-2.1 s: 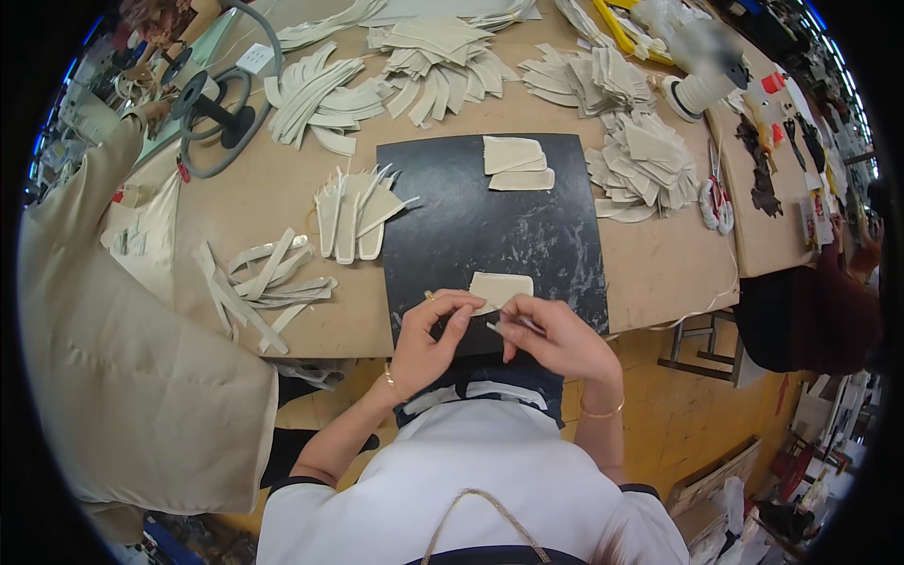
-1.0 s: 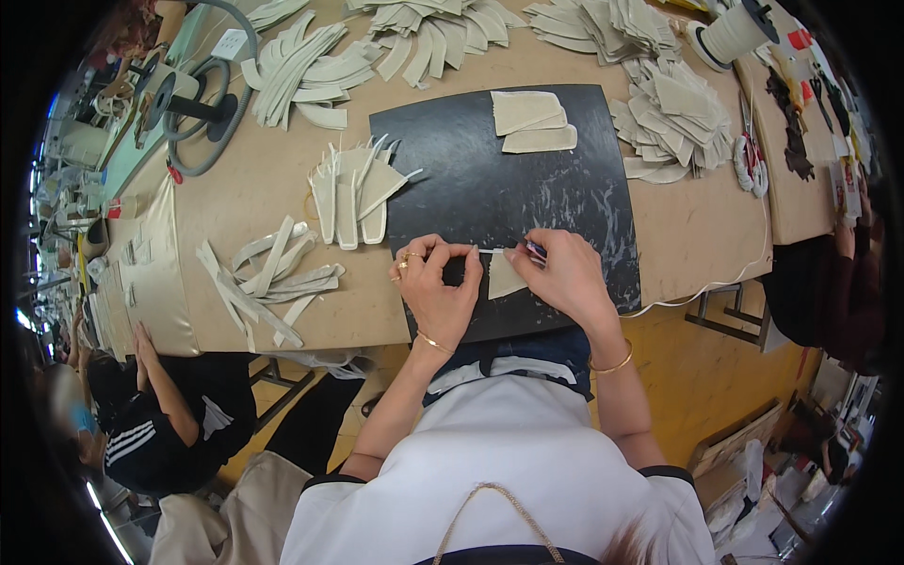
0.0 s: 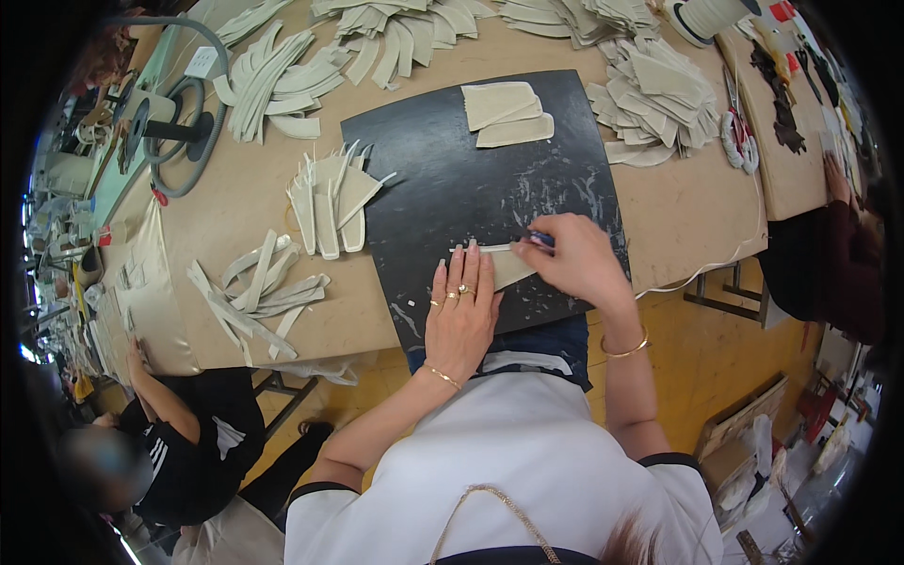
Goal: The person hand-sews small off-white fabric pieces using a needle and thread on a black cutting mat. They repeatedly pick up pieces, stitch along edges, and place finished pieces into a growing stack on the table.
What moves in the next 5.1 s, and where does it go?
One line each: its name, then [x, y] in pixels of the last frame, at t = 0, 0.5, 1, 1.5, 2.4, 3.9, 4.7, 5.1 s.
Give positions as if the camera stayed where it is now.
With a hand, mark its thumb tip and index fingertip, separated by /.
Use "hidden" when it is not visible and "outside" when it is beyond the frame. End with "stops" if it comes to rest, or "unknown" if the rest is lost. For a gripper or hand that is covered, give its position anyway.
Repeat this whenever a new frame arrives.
off-white tapered fabric piece: [504, 266] [511, 262] [506, 261] [517, 256] [531, 278] [504, 250] [502, 260] [503, 259]
small blue thread snips: [541, 240] [568, 239] [566, 238] [575, 248] [569, 284] [516, 200] [517, 257] [521, 266]
thin white tape strip: [497, 247] [521, 245] [520, 243] [535, 242] [554, 248] [482, 218] [489, 227] [491, 228]
left hand: [494, 294]/[483, 253] [492, 291]/[482, 248] [494, 293]/[503, 248] [503, 284]/[526, 237] [511, 281]/[536, 240] [474, 257]/[468, 230] stops
right hand: [518, 245]/[541, 247] [546, 244]/[565, 250] [546, 244]/[562, 248] [552, 242]/[567, 240] [577, 286]/[563, 254] [487, 206]/[501, 196] [528, 249]/[495, 229] [533, 253]/[497, 233]

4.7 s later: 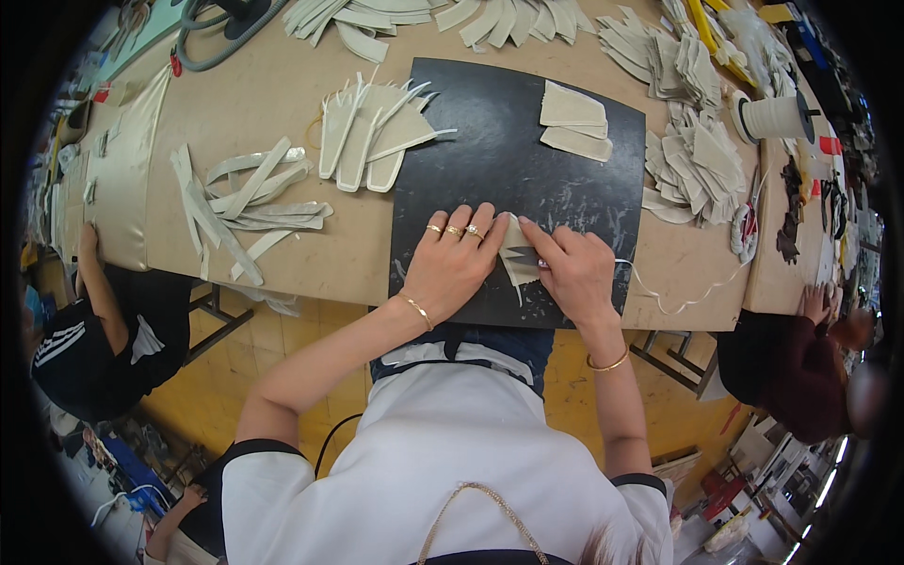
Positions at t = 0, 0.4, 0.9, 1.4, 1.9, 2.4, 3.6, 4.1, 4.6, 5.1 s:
off-white tapered fabric piece: [516, 254] [516, 254] [515, 253] [525, 258] [518, 256] [521, 259] [523, 257] [519, 251] [513, 238] [490, 243]
small blue thread snips: [531, 257] [529, 267] [524, 258] [545, 261] [549, 246] [550, 236] [598, 318] [590, 313] [639, 306] [664, 237]
thin white tape strip: [514, 219] [514, 221] [512, 218] [522, 225] [518, 225] [521, 224] [554, 282] [551, 280] [571, 257] [576, 196]
left hand: [485, 249]/[506, 215] [486, 247]/[500, 213] [479, 245]/[514, 216] [479, 255]/[515, 222] [474, 262]/[510, 236] [482, 266]/[515, 237] [477, 262]/[518, 228] [483, 270]/[543, 258] [480, 258]/[524, 222] [497, 275]/[492, 216]
right hand: [542, 253]/[523, 223] [542, 258]/[520, 227] [538, 262]/[522, 231] [536, 260]/[537, 231] [521, 235]/[538, 256] [529, 230]/[541, 234] [580, 304]/[584, 316] [577, 305]/[580, 315] [625, 302]/[626, 307] [652, 244]/[667, 241]

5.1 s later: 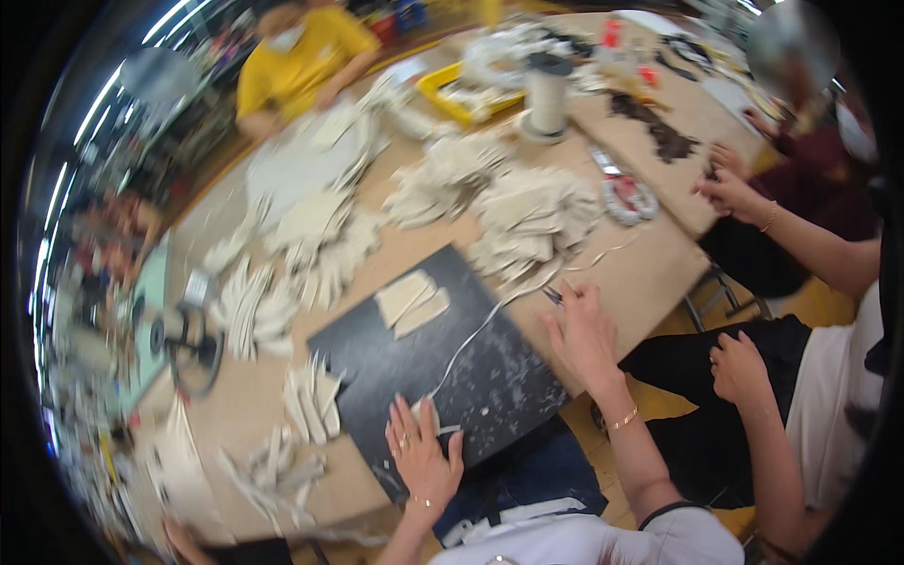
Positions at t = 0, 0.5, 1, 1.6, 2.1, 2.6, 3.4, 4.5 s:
off-white tapered fabric piece: [427, 420] [432, 414] [435, 413] [439, 463] [333, 436] stops
small blue thread snips: [554, 297] [465, 377] [461, 377] [463, 375] [443, 375] [455, 351] [460, 351] [620, 368]
thin white tape strip: [473, 336] [480, 331] [480, 331] [480, 331] [480, 331] [480, 331] [480, 331] [588, 380]
left hand: [459, 433]/[423, 400] [463, 426]/[428, 396] [466, 426]/[429, 395] [439, 477]/[430, 453] [444, 472]/[443, 447] [427, 435]/[425, 416] [475, 454]/[480, 439] [429, 451]/[429, 446]
right hand: [548, 312]/[561, 294] [474, 393]/[466, 372] [468, 388]/[460, 373] [466, 381]/[465, 363] [452, 384]/[450, 356] [462, 356]/[468, 346] [464, 352]/[468, 342] [593, 372]/[595, 371]

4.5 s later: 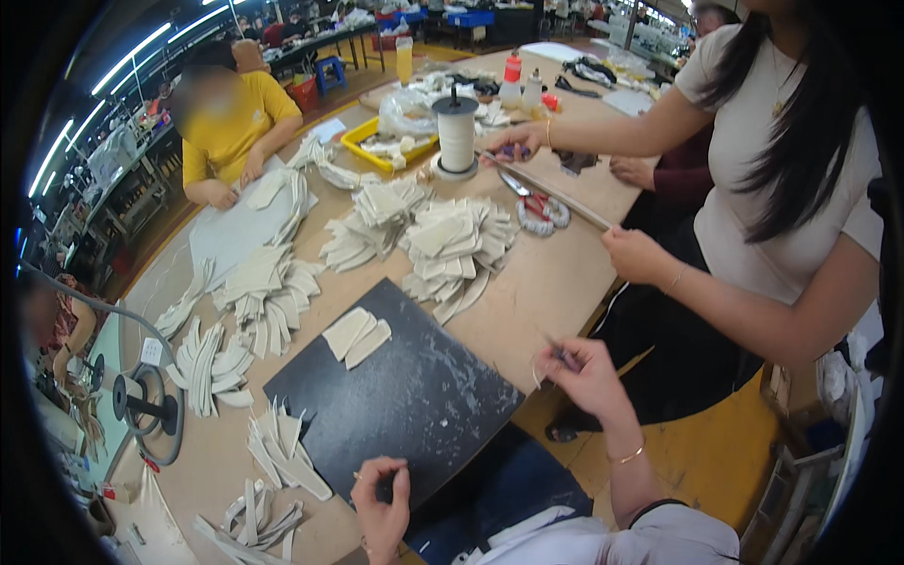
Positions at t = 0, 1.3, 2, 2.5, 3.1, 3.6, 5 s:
off-white tapered fabric piece: [347, 331] [347, 331] [347, 331] [347, 331] [351, 330] [351, 328] [416, 443]
small blue thread snips: [562, 353] [590, 373] [528, 413] [454, 433] [498, 392] [386, 364] [450, 441]
thin white tape strip: [535, 373] [561, 371] [483, 433] [426, 452] [473, 407] [470, 400] [426, 464]
left hand: [402, 474]/[400, 470] [398, 463]/[398, 460] [418, 471]/[419, 461] [416, 453]/[413, 449] [349, 355]/[346, 348] [321, 333]/[322, 335] [412, 470]/[409, 466]
right hand: [537, 362]/[539, 363] [564, 374]/[567, 371] [498, 438]/[497, 427] [432, 462]/[428, 447] [470, 407]/[475, 401] [386, 371]/[390, 359] [430, 463]/[430, 455]

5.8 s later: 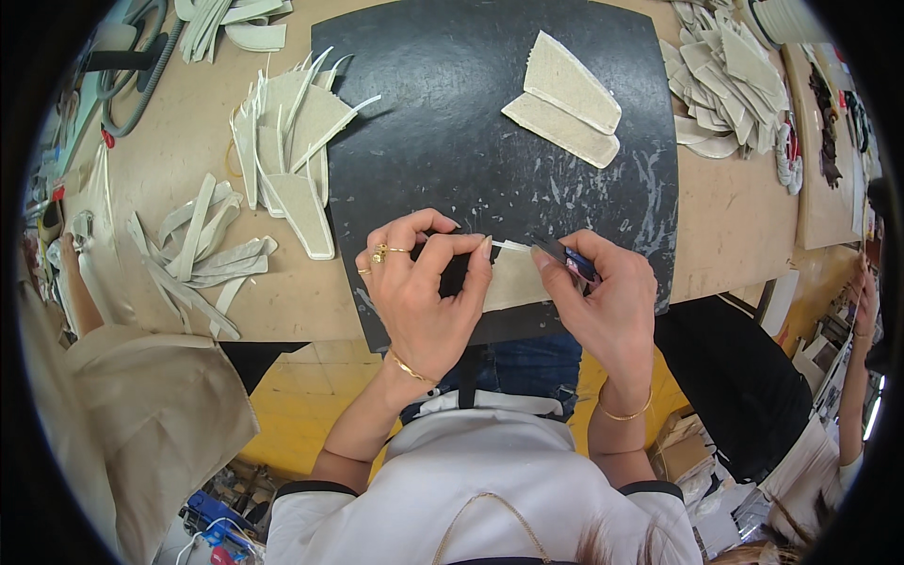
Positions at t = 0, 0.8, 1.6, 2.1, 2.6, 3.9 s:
off-white tapered fabric piece: [514, 278] [515, 285] [529, 276] [533, 270] [545, 273] [547, 273]
small blue thread snips: [572, 260] [547, 267] [658, 290] [652, 297] [572, 352] [542, 351]
thin white tape strip: [510, 246] [501, 247] [595, 272] [597, 264] [577, 276] [573, 278]
left hand: [482, 251]/[475, 245] [507, 309]/[510, 266] [497, 303]/[541, 254] [504, 304]/[571, 260] [512, 298]/[561, 254] [505, 289]/[573, 278]
right hand: [545, 258]/[561, 263] [538, 270]/[552, 264] [632, 286]/[636, 294] [626, 290]/[632, 286] [585, 343]/[586, 297] [559, 353]/[568, 297]

